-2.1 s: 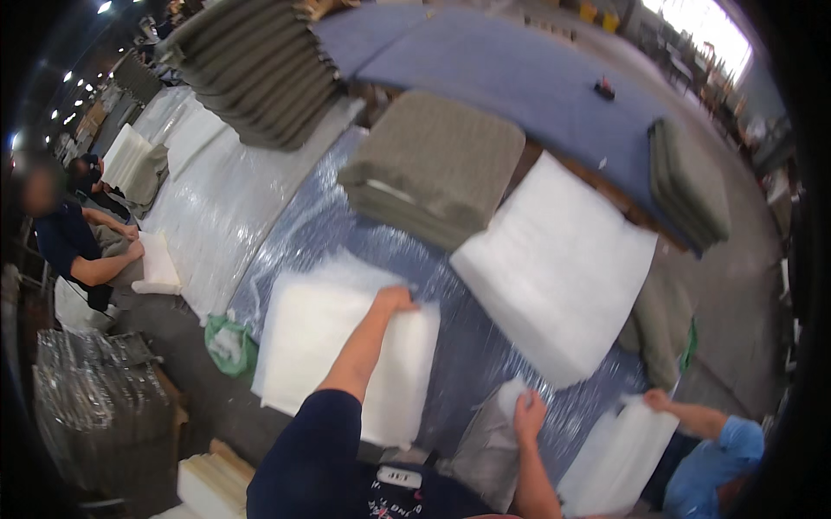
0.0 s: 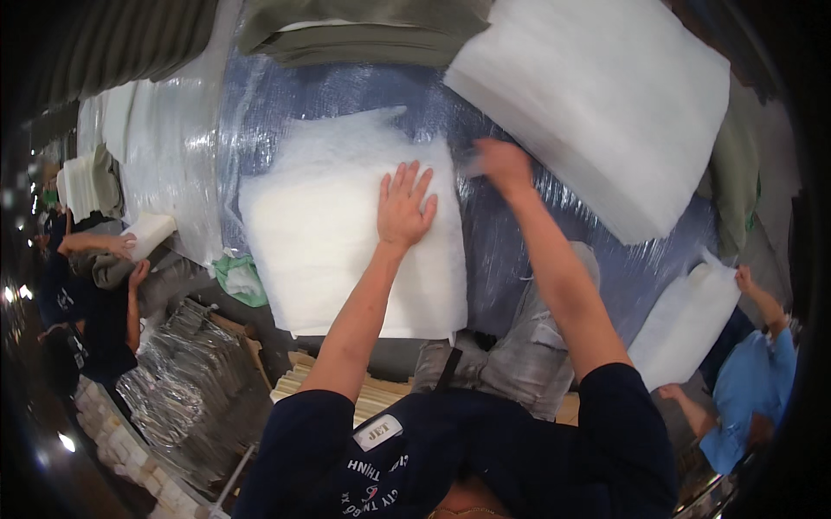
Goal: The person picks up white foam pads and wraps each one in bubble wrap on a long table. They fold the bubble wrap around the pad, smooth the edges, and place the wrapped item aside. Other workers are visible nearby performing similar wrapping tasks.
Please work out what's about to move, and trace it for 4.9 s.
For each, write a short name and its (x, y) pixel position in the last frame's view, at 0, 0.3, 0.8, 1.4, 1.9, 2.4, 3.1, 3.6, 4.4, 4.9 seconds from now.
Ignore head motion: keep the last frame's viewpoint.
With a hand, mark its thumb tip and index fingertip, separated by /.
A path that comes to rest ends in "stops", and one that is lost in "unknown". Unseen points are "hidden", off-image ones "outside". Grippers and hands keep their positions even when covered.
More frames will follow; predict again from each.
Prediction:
foam pad wrapped in white batting: (351, 240) (360, 239) (345, 241) (345, 241) (345, 241) (345, 241) (371, 225) (368, 225) (382, 298) (345, 313)
small white batting patch: (473, 166) (468, 210) (512, 225) (449, 284) (413, 271) (429, 271) (560, 260) (567, 279) (498, 266) (410, 292)
left hand: (433, 197)/(431, 172) (421, 194)/(424, 171) (366, 238)/(368, 221) (452, 290)/(455, 281) (380, 251)/(384, 242) (402, 276)/(413, 269) (272, 243)/(261, 244) (288, 245)/(291, 254) (276, 280)/(287, 276) (257, 298)/(276, 299)
right hand: (480, 149)/(481, 146) (479, 197)/(471, 167) (515, 218)/(501, 203) (454, 255)/(441, 232) (426, 297)/(425, 285) (429, 288)/(430, 277) (575, 281)/(575, 263) (580, 288)/(583, 276) (473, 300)/(493, 215) (398, 322)/(417, 270)

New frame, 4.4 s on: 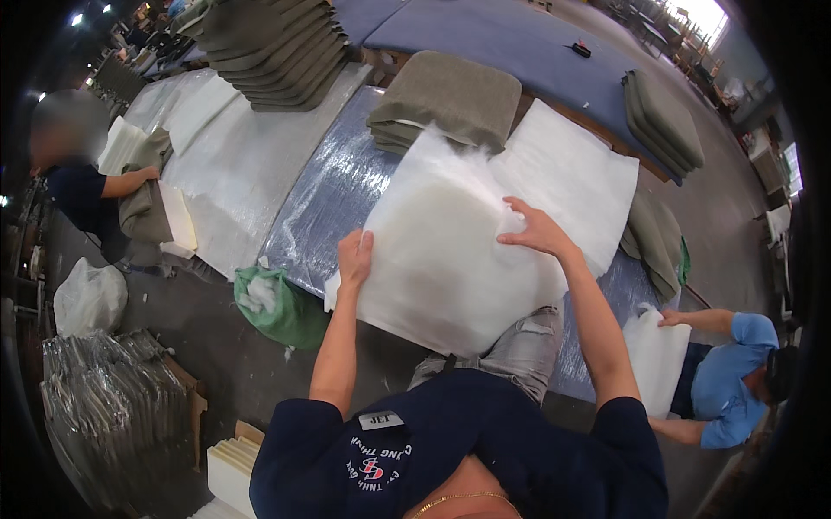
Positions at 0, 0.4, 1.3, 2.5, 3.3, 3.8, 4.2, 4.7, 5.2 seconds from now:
foam pad wrapped in white batting: (441, 253) (406, 271) (409, 281) (420, 294) (425, 278) (436, 271) stops
small white batting patch: (512, 223) (467, 236) (434, 252) (460, 249) (404, 161) (418, 169) (385, 193) (392, 190) (399, 196)
left hand: (370, 230)/(365, 243) (325, 259)/(331, 275) (365, 189)/(353, 182) (372, 235)/(371, 220) (382, 230)/(384, 225) (406, 218)/(398, 214) (415, 224)/(404, 218) (381, 193)/(377, 184) (377, 184)/(371, 193)
right hand: (501, 238)/(508, 203) (458, 253)/(470, 228) (429, 274)/(452, 244) (470, 228)/(472, 212) (414, 141)/(413, 147) (429, 151)/(427, 154) (375, 173)/(374, 163) (395, 183)/(401, 169) (411, 174)/(418, 172)

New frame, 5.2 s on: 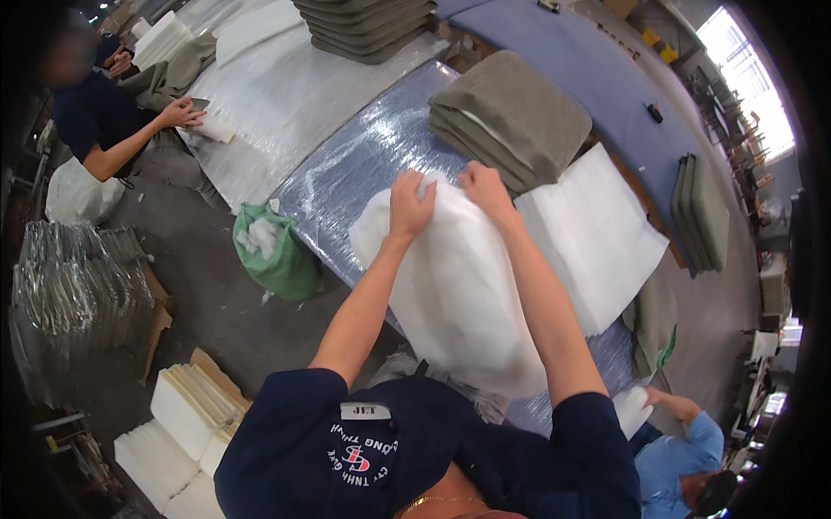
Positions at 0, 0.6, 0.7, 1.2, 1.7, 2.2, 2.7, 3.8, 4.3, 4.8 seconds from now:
foam pad wrapped in white batting: (454, 288) (450, 288) (444, 290) (443, 283) (430, 290) (437, 292) (432, 288) (428, 283) (425, 297) (419, 287)
small white batting patch: (445, 197) (415, 205) (417, 205) (422, 204) (407, 210) (403, 206) (406, 204) (416, 209) (398, 218) (398, 219)
left hand: (431, 179)/(420, 185) (404, 197)/(403, 193) (406, 197)/(404, 193) (398, 192)/(397, 184) (379, 248)/(382, 236) (411, 203)/(386, 166) (400, 206)/(388, 200) (398, 188)/(402, 176) (402, 188)/(379, 154) (397, 199)/(396, 169)
right hand: (464, 178)/(471, 179) (424, 189)/(433, 200) (429, 181)/(435, 194) (468, 182)/(465, 178) (440, 186)/(444, 186) (405, 177)/(423, 183) (413, 178)/(427, 183) (473, 178)/(465, 177) (411, 167)/(412, 181) (431, 167)/(429, 175)

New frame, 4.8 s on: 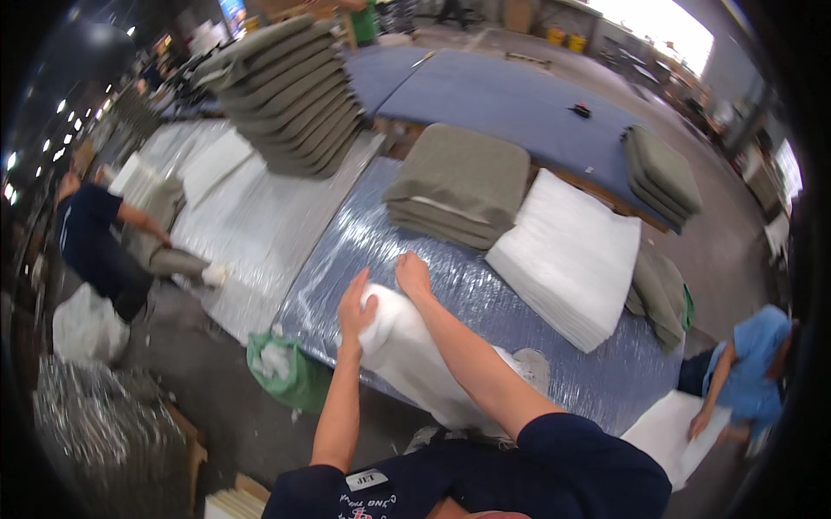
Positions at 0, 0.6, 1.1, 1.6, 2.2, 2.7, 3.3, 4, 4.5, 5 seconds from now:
small white batting patch: (384, 313) (384, 289) hidden hidden hidden hidden hidden hidden hidden hidden
torn tuft of white batting: hidden hidden hidden hidden (497, 282) (454, 258) (267, 340) hidden hidden hidden
left hand: (377, 296)/(367, 272) (376, 260)/(379, 249) (363, 272)/(357, 266) (337, 291)/(329, 287) (490, 290)/(487, 278) (442, 269)/(453, 255) (285, 342)/(260, 343) (372, 276)/(374, 281) (345, 268)/(371, 276) (347, 275)/(368, 278)
right hand: (397, 259)/(399, 265) (472, 325)/(478, 319) (465, 331)/(475, 322) (467, 325)/(476, 318) (505, 294)/(498, 290) (501, 298)/(500, 279) (473, 330)/(471, 308) (450, 354)/(458, 318) (388, 291)/(384, 287) (377, 302)/(384, 291)

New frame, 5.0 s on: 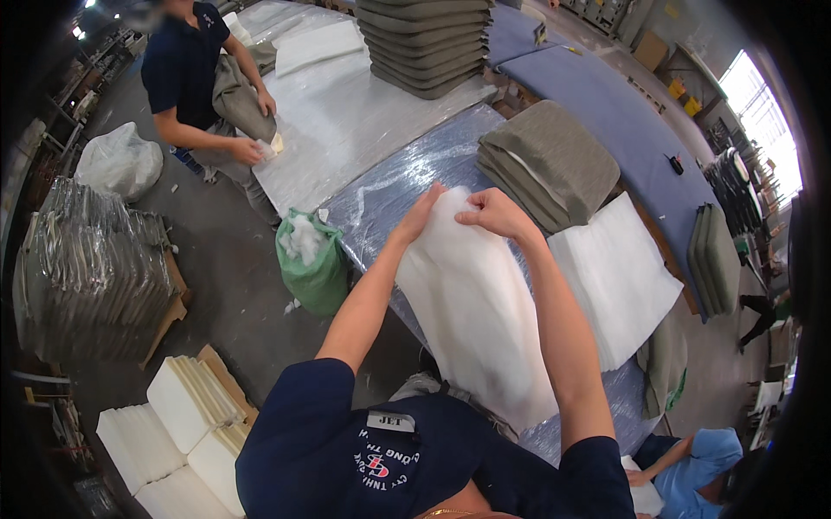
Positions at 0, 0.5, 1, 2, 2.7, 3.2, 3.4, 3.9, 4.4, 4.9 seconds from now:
foam pad wrapped in white batting: (473, 305) (466, 305) (462, 302) (473, 270) (482, 279) (481, 279) (481, 267) (496, 261) (474, 272) (467, 312)
left hand: (438, 184)/(453, 198) (446, 198)/(446, 198) (443, 182)/(435, 169) (492, 243)/(487, 209) (467, 288)/(456, 253) (463, 333)/(462, 301) (460, 335)/(470, 311) (473, 340)/(494, 312) (435, 343)/(479, 315) (520, 272)/(521, 224)
right hand: (460, 220)/(468, 215) (459, 194)/(471, 199) (468, 274)/(488, 240) (502, 256)/(493, 255) (489, 330)/(490, 339) (457, 355)/(467, 365) (461, 348)/(462, 356) (534, 213)/(538, 202) (512, 221)/(521, 211) (507, 281)/(511, 275)

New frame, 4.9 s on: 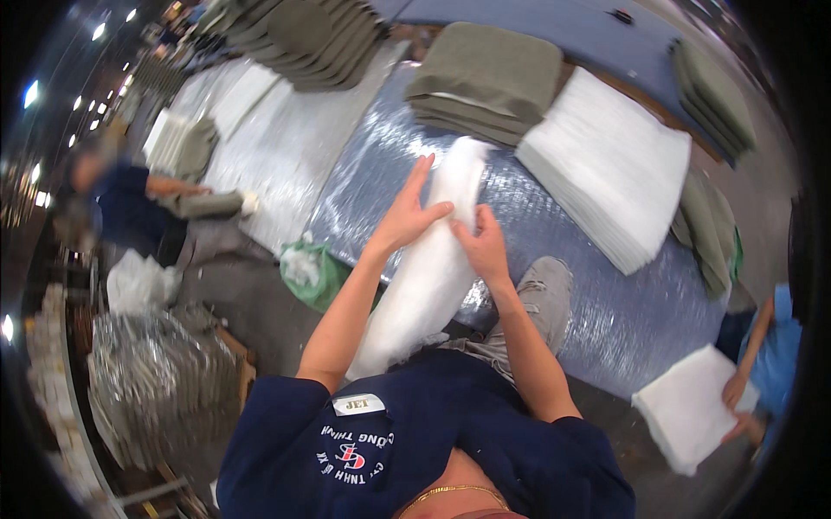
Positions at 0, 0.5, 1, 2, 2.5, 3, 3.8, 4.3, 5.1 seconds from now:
foam pad wrapped in white batting: (422, 272) (455, 270) (450, 266) (450, 263) (432, 254) (426, 263) (413, 256) (421, 261) (423, 246)
left hand: (451, 212)/(437, 163) (503, 242)/(481, 168) (485, 229)/(498, 179) (488, 218)/(502, 168) (453, 196)/(465, 149) (458, 223)/(463, 159) (438, 231)/(447, 173) (438, 234)/(446, 172) (431, 204)/(434, 176)
right hand: (455, 224)/(462, 216) (496, 191)/(498, 182) (508, 206)/(502, 210) (510, 179)/(498, 188) (477, 229)/(474, 226) (470, 175)/(458, 193) (452, 193)/(445, 210) (432, 192)/(438, 211) (433, 187)/(429, 199)

